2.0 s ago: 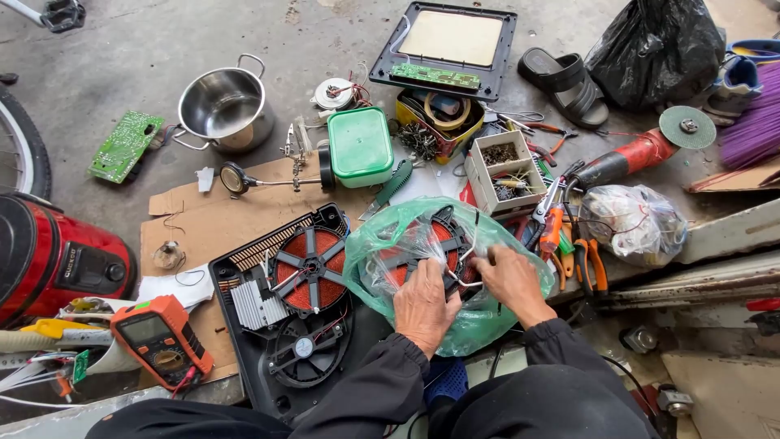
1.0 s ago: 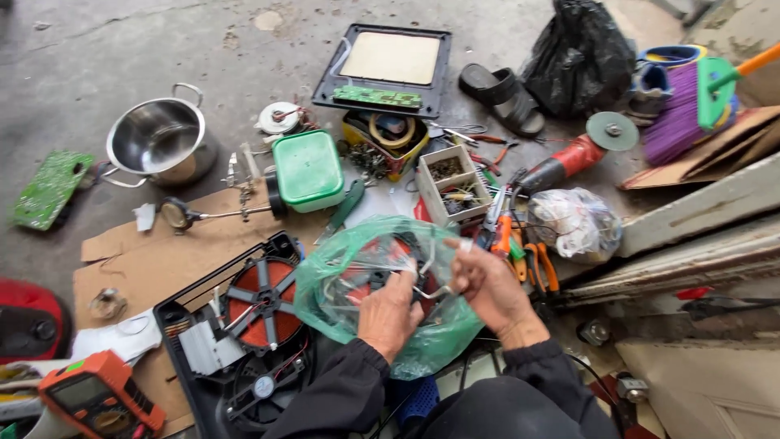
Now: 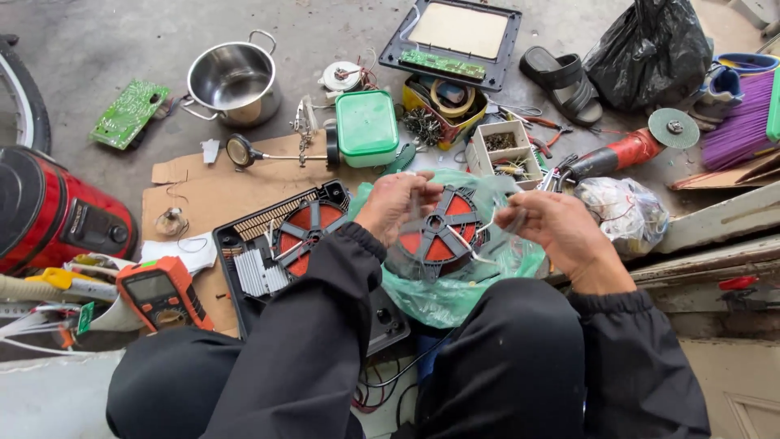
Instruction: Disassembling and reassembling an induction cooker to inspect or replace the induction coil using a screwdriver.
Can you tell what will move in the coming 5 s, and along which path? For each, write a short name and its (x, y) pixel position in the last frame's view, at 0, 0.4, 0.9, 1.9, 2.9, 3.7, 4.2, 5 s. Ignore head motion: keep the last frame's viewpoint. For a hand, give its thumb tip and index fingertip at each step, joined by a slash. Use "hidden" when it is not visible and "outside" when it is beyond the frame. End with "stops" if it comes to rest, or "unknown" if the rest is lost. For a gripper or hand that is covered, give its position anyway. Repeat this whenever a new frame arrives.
clear plastic bag: (445, 226) (427, 239) (426, 231) (432, 238) (430, 235) (422, 240) (437, 242) (441, 244)
left hand: (421, 181)/(429, 175) (432, 294)/(427, 290) (428, 272)/(414, 250) (459, 195)/(462, 208) (468, 235)/(464, 226) (456, 228)/(470, 229) (452, 215)/(456, 237) (459, 202)/(461, 216)
right hand: (517, 196)/(509, 200) (494, 202)/(493, 208) (516, 222)/(512, 230) (438, 230)/(446, 206) (467, 213)/(469, 200) (440, 225)/(440, 231) (461, 230)/(456, 214) (461, 209)/(463, 208)

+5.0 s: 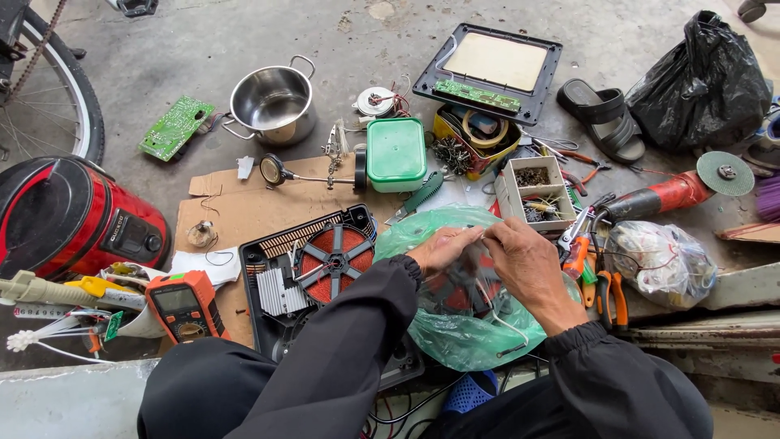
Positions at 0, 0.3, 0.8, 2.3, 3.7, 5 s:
clear plastic bag: (463, 274) (462, 277) (461, 276) (475, 263) (468, 263) (474, 259)
left hand: (484, 234)/(486, 247) (478, 238)/(486, 243) (477, 232)/(477, 247) (465, 260)/(468, 232) (471, 243)/(472, 242) (458, 231)/(462, 225)
right hand: (485, 241)/(488, 240) (485, 243)/(486, 246) (486, 246)/(487, 246) (477, 277)/(464, 264) (471, 261)/(468, 260) (458, 300)/(468, 309)

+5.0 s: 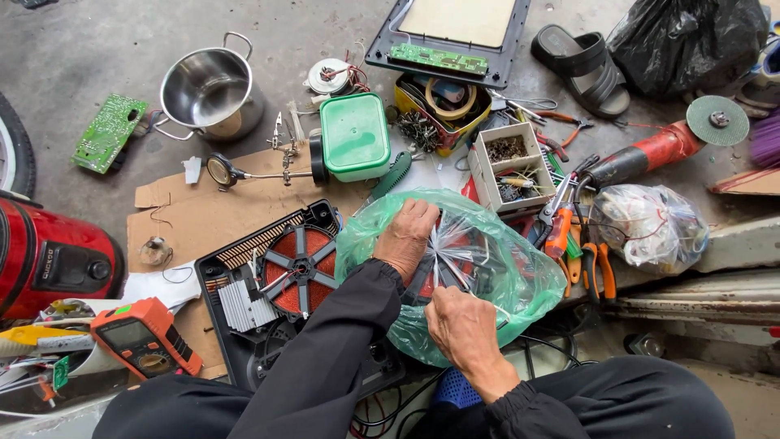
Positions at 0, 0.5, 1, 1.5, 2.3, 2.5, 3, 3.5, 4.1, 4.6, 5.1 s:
clear plastic bag: (448, 254) (445, 264) (441, 274) (440, 272) (442, 269) (441, 266) (438, 265) stops
left hand: (429, 224)/(433, 217) (439, 238)/(431, 243) (451, 238)/(450, 233) (447, 233)/(449, 239) (447, 236)/(443, 244) (447, 233)/(445, 237) (435, 263)/(437, 231) (434, 260)/(436, 226) (439, 256)/(434, 230) (430, 260)/(433, 254) (433, 263)/(436, 259)
right hand: (434, 301)/(445, 311) (477, 263)/(472, 283) (449, 246)/(451, 263) (456, 249)/(445, 228) (463, 264)/(453, 247) (449, 266)/(445, 255) (447, 254)/(446, 252) (446, 261)/(438, 254) (447, 254)/(450, 259) (447, 257)/(440, 256) (444, 257)/(440, 257)

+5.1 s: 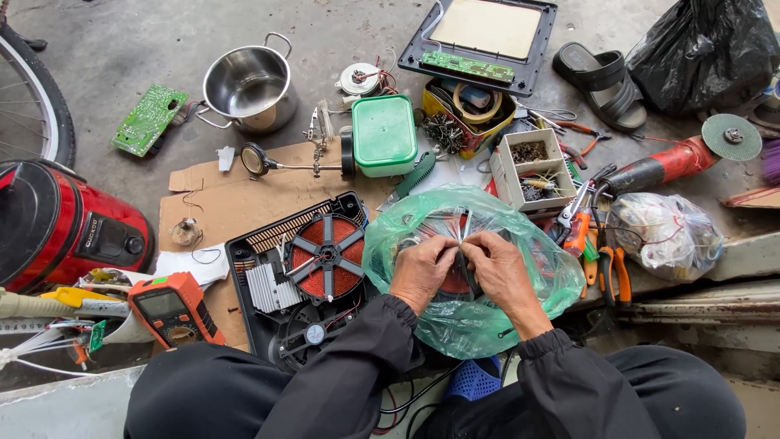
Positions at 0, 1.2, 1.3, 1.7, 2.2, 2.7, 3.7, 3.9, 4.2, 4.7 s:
green plastic bag: (470, 273) (470, 273) (470, 273) (457, 260) (491, 264) (522, 307) (474, 278) (479, 281) (486, 259) (488, 259)
clear plastic bag: (458, 248) (460, 243) (461, 243) (449, 251) (464, 258) (501, 297) hidden hidden hidden hidden
copper induction coil with black spokes: (457, 259) (457, 259) (457, 259) (457, 259) (467, 277) (500, 333) hidden hidden hidden hidden
left hand: (455, 250)/(458, 247) (448, 236)/(448, 237) (448, 237)/(448, 235) (363, 206)/(360, 151) (405, 169)/(391, 180) (449, 216)/(464, 220) (517, 262)/(482, 175) (514, 234)/(490, 202) (461, 159)/(474, 166) (470, 170)/(462, 193)
right hand: (465, 245)/(461, 246) (480, 267)/(474, 255) (486, 267)/(481, 251) (548, 265)/(547, 259) (630, 201)/(618, 189) outside (452, 186)/(468, 205) (423, 207)/(430, 220) (458, 187)/(453, 159) (479, 184)/(485, 189)

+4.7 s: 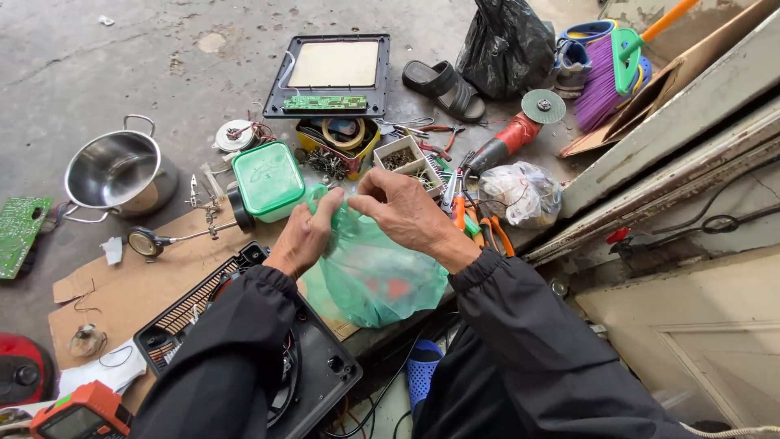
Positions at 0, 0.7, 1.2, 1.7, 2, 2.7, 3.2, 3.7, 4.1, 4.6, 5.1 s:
green plastic bag: (375, 266) (386, 272) (384, 269) (369, 274) (393, 273) (396, 279) (384, 276) (372, 278) (380, 272) (372, 269) (384, 280)
left hand: (342, 191)/(348, 213) (349, 210)/(343, 238) (352, 206)/(357, 231) (353, 203)/(354, 213) (358, 255)/(379, 223) (384, 214)/(380, 212) (370, 342)/(355, 368) (317, 293)/(342, 288) (327, 296)/(340, 321) (334, 315)/(345, 341) (324, 254)/(316, 274)
right hand: (352, 202)/(361, 204) (366, 202)/(369, 205) (364, 219)/(370, 213) (356, 255)/(352, 252) (378, 189)/(367, 187) (391, 210)/(405, 226) (406, 191)/(424, 211) (404, 168)/(401, 192) (408, 168)/(414, 184) (398, 165)/(395, 180) (391, 180)/(389, 206)

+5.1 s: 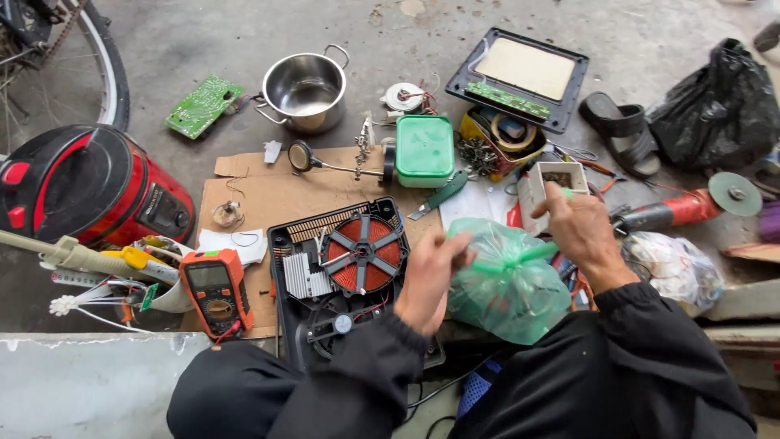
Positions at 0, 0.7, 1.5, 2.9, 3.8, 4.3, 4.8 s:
green plastic bag: (506, 280) (495, 293) (498, 283) (485, 290) stops
left hand: (466, 233)/(451, 248) (521, 200)/(514, 212) (512, 237)/(522, 241) (506, 289)/(516, 270) (500, 261)/(511, 258) (482, 265)/(492, 276) (468, 289)/(471, 319)
right hand: (547, 192)/(529, 215) (516, 223)/(510, 250) (554, 201)/(542, 220) (514, 286)/(519, 294) (510, 273)/(497, 262) (513, 269)/(506, 263) (517, 273)/(513, 264)

